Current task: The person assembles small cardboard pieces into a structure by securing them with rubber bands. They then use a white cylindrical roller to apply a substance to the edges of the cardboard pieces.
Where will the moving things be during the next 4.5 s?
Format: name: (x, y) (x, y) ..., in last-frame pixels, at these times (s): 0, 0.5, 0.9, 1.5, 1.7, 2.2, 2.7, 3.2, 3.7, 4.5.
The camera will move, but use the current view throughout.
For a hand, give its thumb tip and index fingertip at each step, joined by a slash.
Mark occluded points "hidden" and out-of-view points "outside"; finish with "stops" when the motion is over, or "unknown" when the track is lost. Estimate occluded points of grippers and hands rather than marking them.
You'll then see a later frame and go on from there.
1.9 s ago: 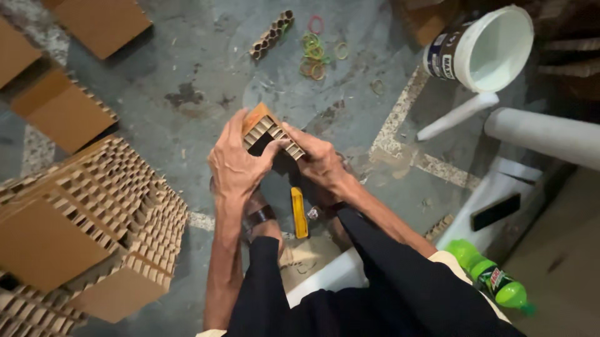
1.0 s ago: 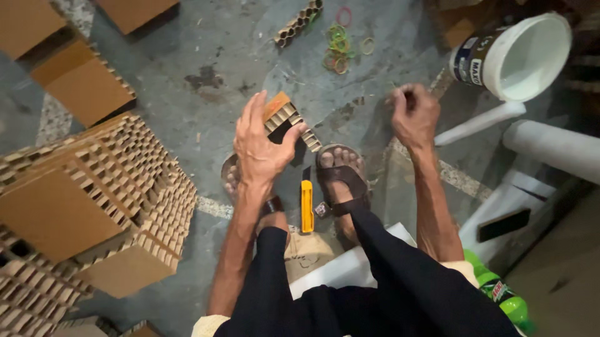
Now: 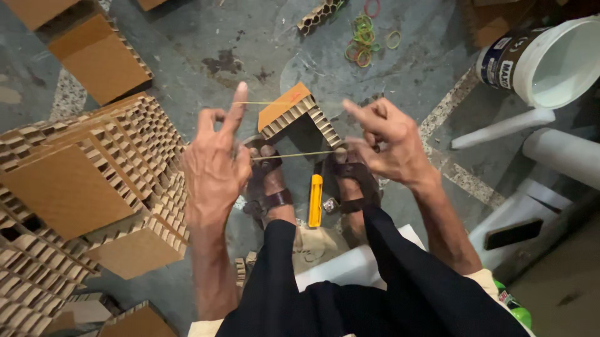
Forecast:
folded honeycomb cardboard piece: (298, 112) (298, 108) (303, 109) (302, 112) (305, 113) (312, 108) (315, 100) (314, 106) (320, 104) (336, 131)
folded honeycomb cardboard piece: (152, 4) (152, 4) (152, 4) (152, 4) (152, 4) (152, 4) (152, 4) (152, 4) (152, 4) outside
yellow rubber band: (295, 154) (298, 142) (300, 135) (305, 135) (306, 135) (310, 135) (317, 134) (318, 129) (320, 125) (338, 136)
left hand: (242, 149)/(242, 88) (280, 131)/(275, 97) (286, 129)/(282, 102) (285, 132)/(283, 103) (286, 136)/(285, 104) (287, 126)/(283, 107) (292, 118)/(281, 102) (305, 131)/(281, 106) (304, 127)/(283, 102) outside
right hand: (352, 147)/(346, 106) (324, 151)/(316, 94) (343, 142)/(330, 99) (302, 97)/(297, 87) (305, 81)/(302, 71) (358, 106)/(361, 83) (336, 121)/(338, 101) (327, 123)/(331, 121) (328, 117)/(334, 114) (370, 130)/(371, 120)

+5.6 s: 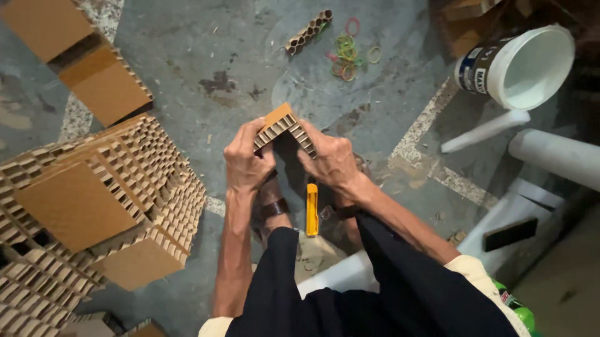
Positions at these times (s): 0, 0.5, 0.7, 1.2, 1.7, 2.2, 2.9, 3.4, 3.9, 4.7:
folded honeycomb cardboard piece: (283, 127) (284, 127) (284, 129) (280, 129) (279, 128) (279, 128) (306, 133) (306, 132) (303, 128) hidden
yellow-green rubber band: (374, 54) (374, 54) (373, 58) (366, 81) (313, 157) (284, 166) (312, 147) (313, 146) (309, 143) hidden
left hand: (267, 137)/(262, 118) (295, 136)/(262, 117) (296, 140)/(261, 117) (293, 134)/(253, 107) (316, 167)/(306, 153) (238, 163)/(241, 109) (307, 155)/(287, 136) (297, 147)/(289, 146) (294, 142)/(285, 147) (142, 60)/(48, 85)
right hand: (302, 151)/(303, 119) (367, 81)/(366, 75) (383, 53)/(389, 53) (373, 75)/(375, 79) (320, 159)/(322, 155) (334, 153)/(314, 105) (316, 140)/(321, 131) (313, 139)/(319, 130) (311, 137)/(317, 123) (394, 102)/(393, 88)

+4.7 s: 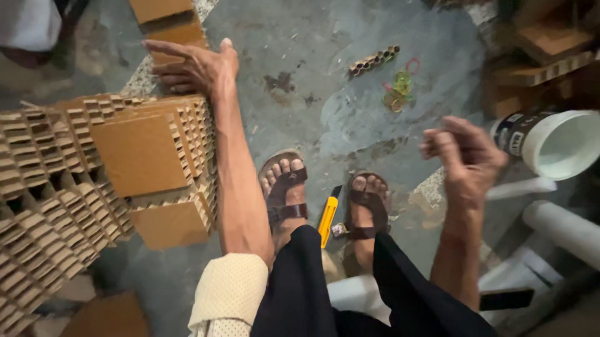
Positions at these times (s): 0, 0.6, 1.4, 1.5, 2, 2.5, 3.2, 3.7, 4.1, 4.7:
folded honeycomb cardboard piece: (171, 28) (380, 102) (349, 148) (342, 141) (340, 137) (341, 138) (339, 139) (334, 136) (334, 136) (349, 135)
pink rubber band: hidden hidden hidden hidden hidden (398, 101) (370, 146) (355, 169) (327, 175) (351, 154)
left hand: (220, 44)/(141, 44) (327, 134)/(336, 109) (320, 155)/(327, 136) (319, 152)/(325, 132) (338, 151)/(327, 126) (343, 151)/(329, 125) (344, 150)/(327, 118) (329, 178)/(342, 168) (288, 160)/(310, 117) (328, 145)/(321, 137)
right hand: (444, 137)/(446, 124) (412, 150)/(458, 108) (363, 168)/(365, 138) (357, 169)/(360, 139) (342, 170)/(355, 137) (406, 100)/(410, 98) (391, 143)/(390, 142) (380, 172)/(378, 172) (362, 184)/(364, 126) (356, 165)/(364, 143)

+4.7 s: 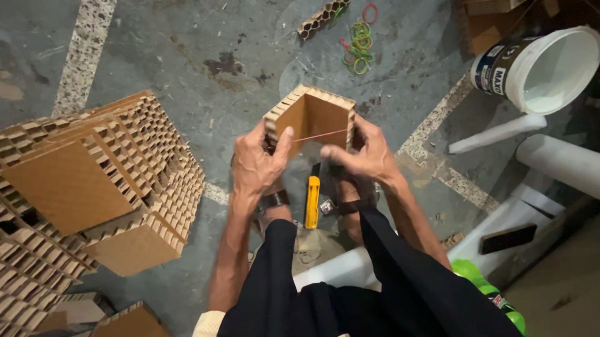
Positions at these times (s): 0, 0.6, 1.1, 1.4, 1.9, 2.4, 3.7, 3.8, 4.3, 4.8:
pink rubber band: (319, 136) (315, 135) (318, 122) hidden hidden hidden hidden hidden hidden hidden
narrow honeycomb cardboard strip: (322, 19) (322, 19) (322, 19) (322, 19) (322, 19) (349, 13) (333, 97) (313, 91) (356, 109) (436, 77)
left hand: (291, 132)/(283, 123) (301, 138)/(291, 134) (304, 151)/(280, 118) (284, 172)/(264, 138) (240, 209)/(231, 192) (242, 221)/(234, 207) (312, 179)/(313, 167) (311, 178)/(311, 166) (307, 173)/(307, 163) (301, 173)/(302, 165)
right hand: (326, 147)/(332, 120) (322, 135)/(327, 133) (336, 126)/(338, 112) (431, 69)/(432, 46) (322, 73)/(308, 43) (353, 11)/(354, 1) (340, 100)/(336, 96) (324, 96)/(322, 94) (354, 110)/(353, 105) (431, 82)/(436, 81)

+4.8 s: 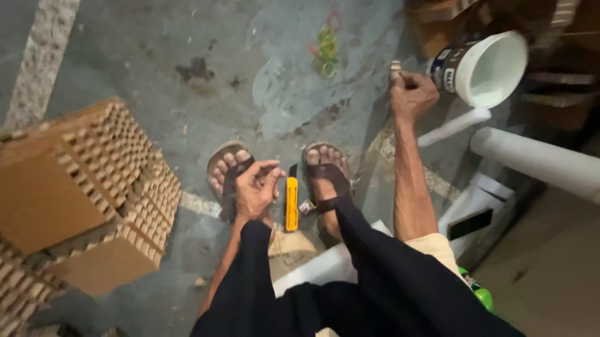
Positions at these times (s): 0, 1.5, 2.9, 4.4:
narrow honeycomb cardboard strip: (397, 73) (403, 57) (350, 129) hidden
notched honeycomb cardboard panel: (64, 232) (64, 232) (64, 232) (51, 239)
left hand: (277, 172)/(278, 164) (270, 169)/(272, 163) (274, 169)/(275, 161) (122, 300)/(124, 256)
right hand: (392, 77)/(396, 76) (396, 67)/(398, 67) (365, 133)/(360, 124) (259, 169)/(256, 152)

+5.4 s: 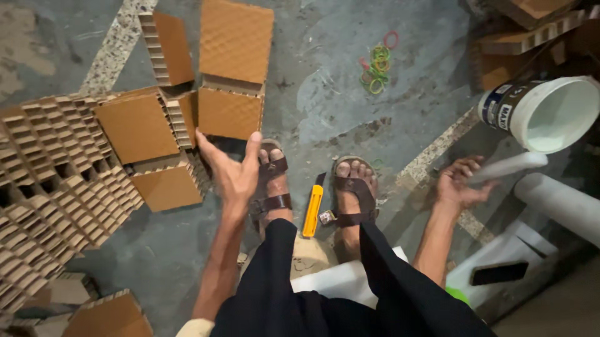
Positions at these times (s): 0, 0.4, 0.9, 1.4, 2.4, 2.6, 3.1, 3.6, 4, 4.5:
white foam applicator stick: (506, 167) (535, 196) outside outside (454, 205) (467, 205) (510, 196) (454, 214) (438, 221) (444, 184)
notched honeycomb cardboard panel: (233, 73) (266, 62) stops
notched honeycomb cardboard panel: (148, 150) (148, 150) (191, 111) (223, 83) (358, 125) (355, 136) (357, 150) (345, 125) (349, 122) (348, 132)
left hand: (255, 137)/(195, 131) (258, 136)/(187, 111) (242, 57)/outside (218, 91)/(201, 79) (328, 155)/(327, 131) (328, 169)/(329, 146) (324, 176)/(324, 155) (305, 158)/(302, 134) (335, 157)/(333, 144) (340, 163)/(338, 150)
right hand: (507, 181)/(484, 157) (541, 216)/(532, 197) outside outside (415, 181)/(438, 170) (416, 170)/(433, 158) (442, 164)/(456, 149) (410, 194)/(417, 181) (395, 181)/(408, 169) (392, 144)/(404, 136)

